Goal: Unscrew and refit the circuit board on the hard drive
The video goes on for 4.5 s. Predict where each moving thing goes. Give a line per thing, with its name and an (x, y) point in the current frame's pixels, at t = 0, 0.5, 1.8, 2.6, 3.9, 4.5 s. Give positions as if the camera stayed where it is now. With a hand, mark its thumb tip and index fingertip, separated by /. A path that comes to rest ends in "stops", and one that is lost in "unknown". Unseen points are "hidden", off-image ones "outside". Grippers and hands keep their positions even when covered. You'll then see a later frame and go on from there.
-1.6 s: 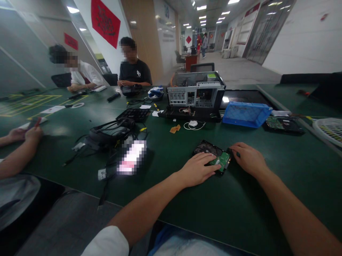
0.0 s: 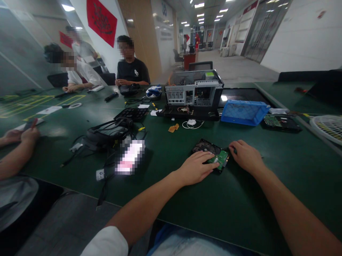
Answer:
screwdriver with dark green handle: (232, 149) (236, 149) (235, 149) (234, 150) (246, 145) (242, 144)
right hand: (231, 147)/(230, 148) (236, 147)/(237, 147) (235, 148)/(236, 148) (231, 149)/(229, 148) (249, 136)/(245, 140) (243, 138)/(241, 142)

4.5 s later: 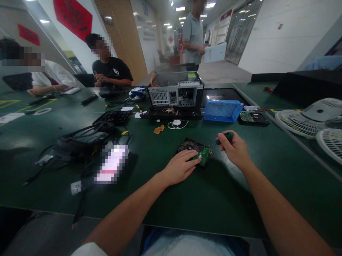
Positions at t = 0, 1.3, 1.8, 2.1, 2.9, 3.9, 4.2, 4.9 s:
screwdriver with dark green handle: (220, 140) (215, 138) (217, 140) (218, 136) (217, 139) (216, 137) (216, 134) (222, 142)
left hand: (195, 168)/(202, 160) (194, 169)/(202, 161) (194, 168)/(201, 160) (195, 168)/(201, 160) (194, 168)/(200, 161) (194, 167)/(199, 158) (195, 172)/(202, 165) (211, 172)/(208, 157)
right hand: (220, 134)/(220, 138) (211, 138)/(221, 124) (214, 137)/(220, 125) (215, 137)/(224, 124) (211, 134)/(221, 125) (214, 136)/(223, 124) (213, 136)/(222, 123) (214, 137)/(220, 132)

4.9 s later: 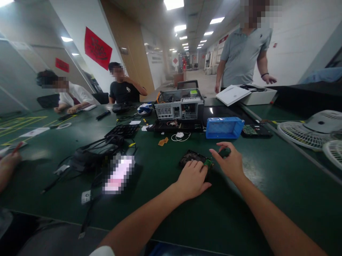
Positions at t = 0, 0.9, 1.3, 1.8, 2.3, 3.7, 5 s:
black hard drive with green circuit board: (196, 162) (197, 165) (194, 164) (190, 169) (190, 172) (191, 174) (193, 175)
screwdriver with dark green handle: (221, 154) (220, 157) (219, 157) (220, 157) (212, 161) (204, 161) (216, 153)
left hand: (211, 184)/(208, 168) (196, 159)/(196, 150) (197, 162)/(194, 151) (191, 183)/(185, 157) (194, 168)/(186, 156) (189, 165)/(192, 161) (190, 165)/(194, 161)
right hand: (212, 149)/(218, 144) (219, 157)/(217, 155) (218, 157)/(217, 157) (220, 157)/(220, 157) (208, 162)/(206, 164) (202, 163)/(201, 164) (213, 150)/(218, 148)

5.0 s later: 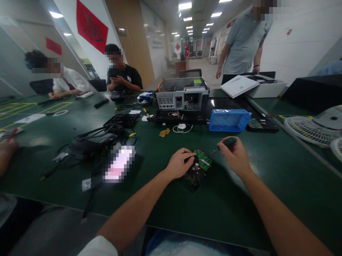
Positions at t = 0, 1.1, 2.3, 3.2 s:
left hand: (193, 157)/(197, 153) (193, 157)/(197, 153) (203, 184)/(199, 153) (206, 184)/(198, 153)
right hand: (219, 143)/(224, 140) (212, 146)/(222, 133) (213, 148)/(218, 135) (216, 148)/(220, 135)

